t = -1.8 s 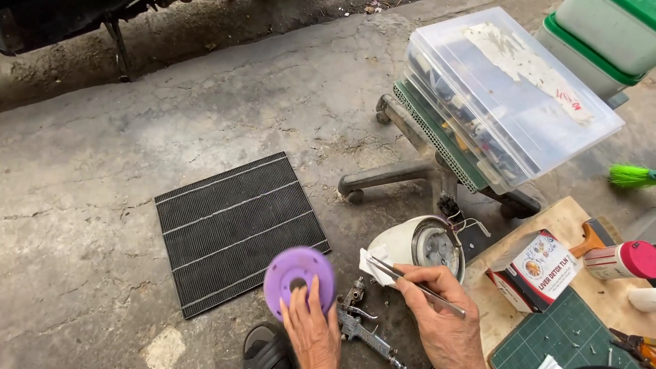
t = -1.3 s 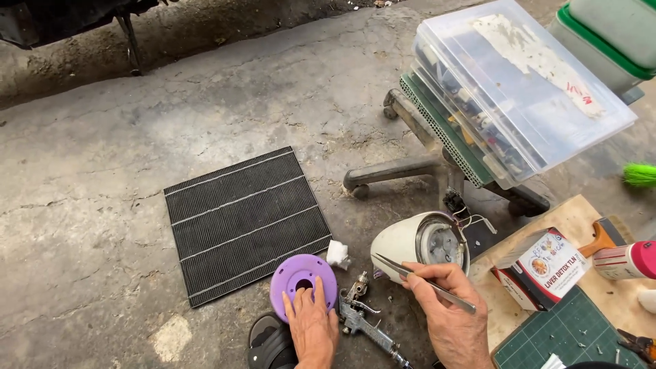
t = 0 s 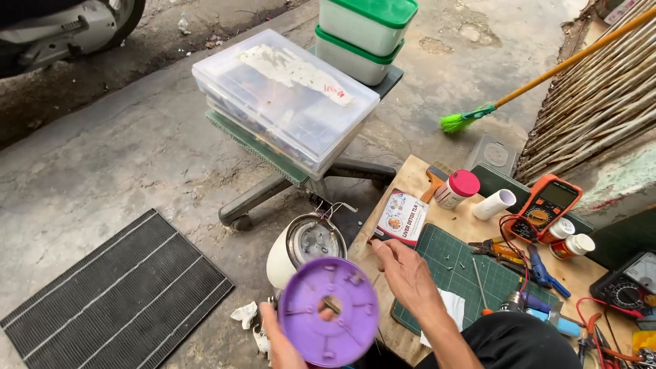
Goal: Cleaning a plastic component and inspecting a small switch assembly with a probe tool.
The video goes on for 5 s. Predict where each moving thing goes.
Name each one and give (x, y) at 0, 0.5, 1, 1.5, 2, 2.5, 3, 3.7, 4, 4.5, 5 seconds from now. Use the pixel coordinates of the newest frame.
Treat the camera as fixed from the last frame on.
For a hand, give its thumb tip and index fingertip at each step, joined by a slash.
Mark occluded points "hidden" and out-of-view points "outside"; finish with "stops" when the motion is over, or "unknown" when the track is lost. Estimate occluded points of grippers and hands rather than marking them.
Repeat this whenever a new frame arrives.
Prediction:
round purple plastic cover: (329, 311) (388, 287) stops
black switch assembly with wires: (316, 202) (316, 202) (327, 196) (318, 238) (294, 263) (299, 275) (294, 281) (296, 279) (297, 278) (302, 281) (309, 277)
left hand: (270, 299)/(301, 286) (348, 259)/(334, 250) (327, 182)/(309, 168) (311, 252)/(319, 230) (271, 280)/(258, 251) (280, 286)/(273, 274) (275, 292)/(271, 282) (277, 289)/(272, 282) (277, 287)/(271, 281) (282, 292)/(272, 280) (286, 285)/(276, 279)
right hand: (378, 250)/(376, 258) (404, 204)/(401, 212) (379, 176)/(384, 185) (346, 214)/(349, 226) (305, 265)/(306, 255) (308, 278)/(306, 262) (303, 283)/(298, 265) (302, 277)/(295, 271) (303, 275)/(296, 270) (308, 276)/(302, 265) (311, 271)/(304, 264)

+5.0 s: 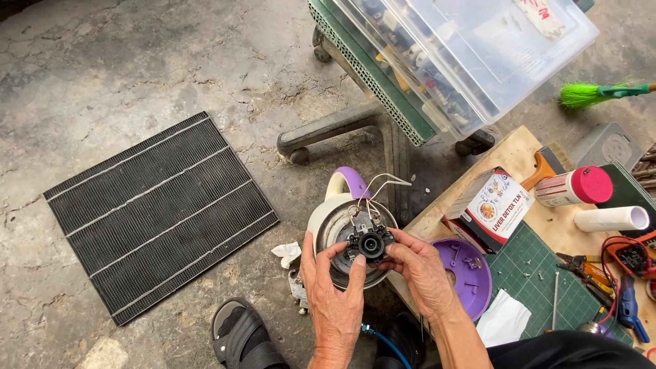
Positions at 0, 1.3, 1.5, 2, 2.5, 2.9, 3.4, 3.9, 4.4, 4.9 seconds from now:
left hand: (360, 261)/(347, 247) (354, 259)/(344, 248) (354, 259)/(344, 248) (352, 256)/(345, 247) (354, 257)/(343, 248) (348, 258)/(344, 248) (340, 260)/(342, 245) (345, 263)/(344, 247) (338, 261)/(344, 250) (347, 265)/(342, 248)
right hand: (386, 247)/(376, 234) (378, 251)/(381, 222) (377, 251)/(374, 226) (381, 249)/(373, 231) (385, 249)/(377, 241) (383, 249)/(370, 230) (382, 250)/(369, 225) (380, 249)/(373, 224) (384, 249)/(374, 220) (390, 246)/(384, 225)

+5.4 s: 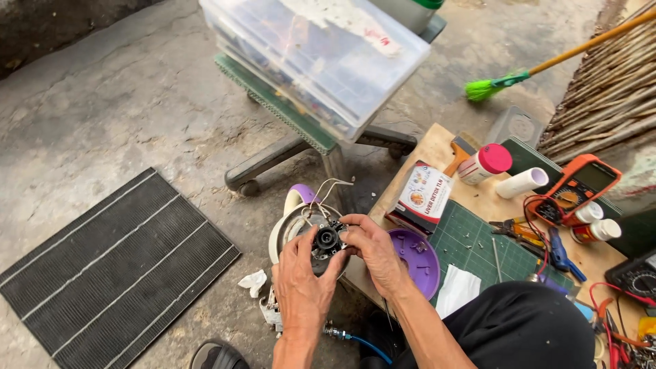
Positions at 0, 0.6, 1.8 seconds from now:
left hand: (345, 255)/(315, 227) (351, 254)/(329, 228) (347, 255)/(316, 227)
right hand: (342, 235)/(338, 222) (409, 282)/(412, 307) (391, 315)/(396, 313)

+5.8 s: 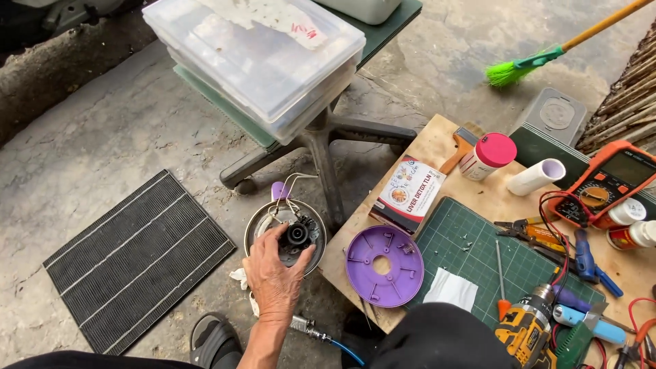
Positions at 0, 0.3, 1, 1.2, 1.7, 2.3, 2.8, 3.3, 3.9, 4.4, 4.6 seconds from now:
black switch assembly with wires: (297, 235) (295, 235) (286, 235) (286, 236) (283, 236) (281, 236) (281, 237) (278, 237) (278, 237) (267, 245) (251, 251)
loop-handled metal probe: hidden hidden (311, 224) (306, 225) (303, 223) (302, 221) (300, 221) (297, 221) (297, 217) (288, 177) (297, 210)
left hand: (312, 247)/(285, 226) (310, 248)/(284, 230) (299, 248)/(273, 227) (298, 249)/(274, 228) (293, 249)/(272, 228) (292, 249)/(270, 229) (292, 250)/(268, 229) (290, 250)/(268, 229) (291, 250)/(267, 229) (277, 260)/(256, 234) (260, 266)/(243, 239)

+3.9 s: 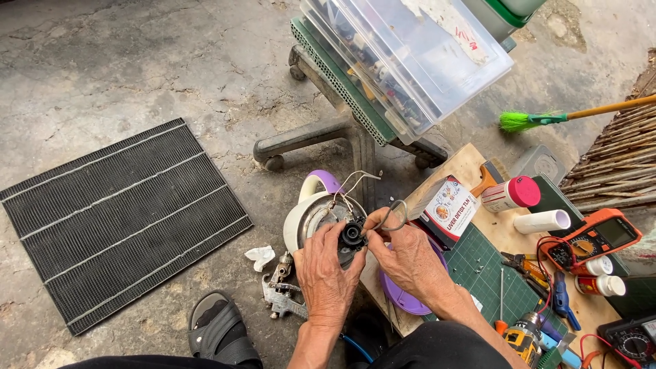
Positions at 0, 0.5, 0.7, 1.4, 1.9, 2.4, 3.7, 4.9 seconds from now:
black switch assembly with wires: (353, 233) (344, 240) (327, 243) (327, 249) (325, 249) stops
loop-handled metal probe: (388, 218) (436, 183) (412, 215) (380, 233) (367, 232) (372, 229) (369, 219) (365, 217)
left hand: (362, 248)/(344, 222) (351, 257)/(334, 226) (334, 261)/(321, 228) (332, 267)/(323, 236) (330, 265)/(321, 235) (329, 263)/(318, 234) stops
right hand: (373, 235)/(369, 230) (399, 211)/(392, 209) (372, 225)/(371, 223) (350, 247)/(348, 248) (344, 250)/(342, 250) (344, 249)/(341, 248) (342, 241)/(342, 244) (339, 240)/(341, 246)

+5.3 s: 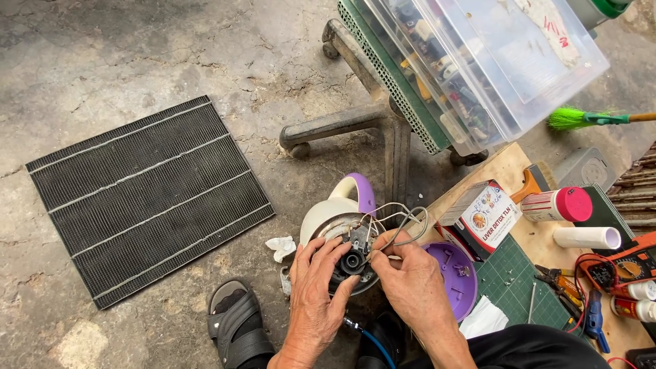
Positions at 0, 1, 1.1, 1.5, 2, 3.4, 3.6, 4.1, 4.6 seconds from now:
loop-handled metal probe: (404, 230) (401, 229) (401, 230) (399, 232) (400, 233) (404, 238) (407, 241) (404, 237) (416, 237)
left hand: (356, 277)/(349, 247) (356, 277)/(348, 246) (356, 277)/(347, 246) (356, 277)/(347, 247) (356, 279)/(348, 247) (358, 279)/(345, 246) (359, 277)/(346, 246) (363, 277)/(341, 242) (373, 277)/(348, 240)

